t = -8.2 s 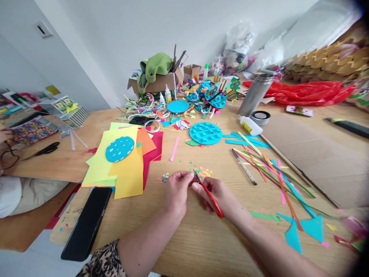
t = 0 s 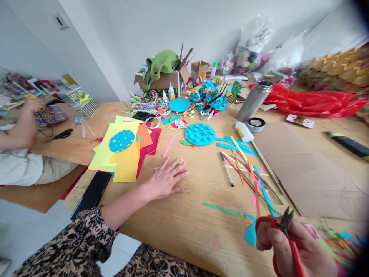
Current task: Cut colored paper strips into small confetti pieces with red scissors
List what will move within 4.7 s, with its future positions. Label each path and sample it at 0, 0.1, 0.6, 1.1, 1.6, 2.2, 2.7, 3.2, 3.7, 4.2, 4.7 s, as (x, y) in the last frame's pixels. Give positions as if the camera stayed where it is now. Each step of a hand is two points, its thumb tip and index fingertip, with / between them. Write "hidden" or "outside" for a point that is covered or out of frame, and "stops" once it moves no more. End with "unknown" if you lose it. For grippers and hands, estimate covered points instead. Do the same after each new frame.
red-handled scissors: hidden (286, 238) outside (318, 233) (291, 214) (287, 213) (268, 197) (299, 200) outside (272, 201) (273, 195)
long blue paper strip: (264, 190) (264, 190) (264, 190) (264, 190) (264, 190) (264, 190) (271, 187) (284, 190) (352, 225) (225, 181) (208, 183)
left hand: (184, 191)/(189, 172) (182, 188)/(188, 170) (190, 188)/(197, 171) (218, 201)/(229, 190) (283, 243)/(285, 216) (278, 239)/(280, 216) (276, 239)/(271, 215) (276, 239)/(270, 216) (303, 245)/(302, 234) (229, 175)/(226, 179) (197, 173)/(198, 177)

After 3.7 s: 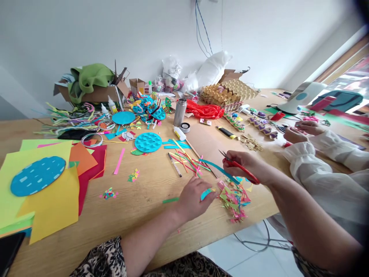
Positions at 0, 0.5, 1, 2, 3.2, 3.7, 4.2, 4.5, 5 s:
red-handled scissors: (236, 165) (198, 175) (197, 171) (210, 199) (201, 227) (198, 246) (198, 249) stops
long blue paper strip: (220, 170) (169, 173) (157, 179) (173, 254) (190, 243) (192, 241) stops
left hand: (216, 194)/(216, 188) (173, 168)/(173, 172) (151, 176)/(153, 179) (180, 213)/(183, 206) (186, 210)/(184, 208) (187, 212)/(184, 212) (188, 212)/(185, 216) (188, 213)/(184, 217) (187, 212)/(183, 219)
right hand: (225, 173)/(229, 168) (187, 183)/(194, 175) (183, 169)/(189, 167) (191, 199)/(202, 192) (191, 219)/(193, 219) (186, 234)/(189, 239) (184, 234)/(191, 240) (181, 232)/(189, 241) (183, 234)/(189, 244)

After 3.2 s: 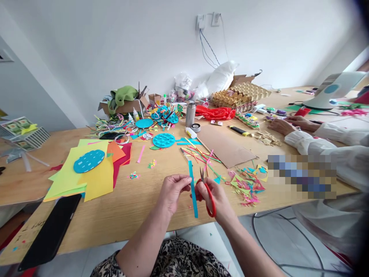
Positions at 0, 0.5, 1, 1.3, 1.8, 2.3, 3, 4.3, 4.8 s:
red-handled scissors: (206, 192) (204, 207) (204, 210) (203, 210) stops
left hand: (193, 179)/(192, 180) (194, 181)/(192, 183) (195, 182)/(193, 187) (195, 182)/(193, 188) (194, 182)/(191, 189) stops
right hand: (196, 182)/(200, 189) (193, 194)/(197, 204) (191, 196)/(198, 206) (189, 195)/(197, 207) (190, 195)/(197, 208) (189, 195)/(196, 208) stops

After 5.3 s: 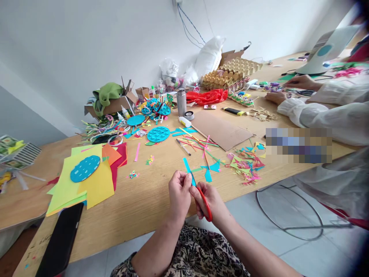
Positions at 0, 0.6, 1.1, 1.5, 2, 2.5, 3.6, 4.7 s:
red-handled scissors: (202, 197) (202, 197) (202, 197) (202, 196) (203, 196) (203, 196) (206, 190) (206, 190)
long blue paper strip: (193, 181) (193, 181) (194, 181) (194, 182) (195, 182) (195, 182) (188, 182) (184, 175)
left hand: (190, 174)/(189, 181) (191, 175)/(190, 181) (192, 175)/(191, 182) (191, 175)/(191, 181) (193, 176)/(192, 181) (193, 176)/(193, 182) (184, 171)/(184, 174) (190, 178)/(189, 177)
right hand: (186, 188)/(198, 196) (187, 187)/(198, 196) (188, 188)/(199, 197) (188, 188)/(199, 196) (188, 188)/(199, 197) (189, 188)/(199, 196) (192, 192)/(199, 188) (193, 191)/(201, 188)

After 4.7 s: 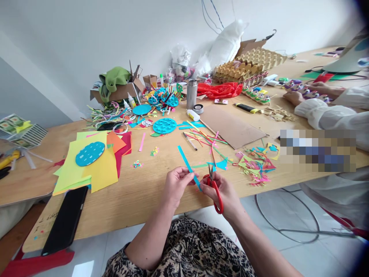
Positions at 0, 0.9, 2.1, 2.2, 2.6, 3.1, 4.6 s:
red-handled scissors: (213, 187) (207, 195) (206, 197) (206, 197) (206, 197) (206, 196) (247, 185)
left hand: (197, 173)/(196, 172) (196, 172)/(192, 167) (194, 173)/(189, 166) stops
right hand: (199, 187)/(207, 184) (193, 188)/(200, 196) (192, 190)/(199, 198) (191, 190)/(199, 199) (191, 190)/(200, 198) (192, 191)/(203, 198) (240, 169)/(230, 175)

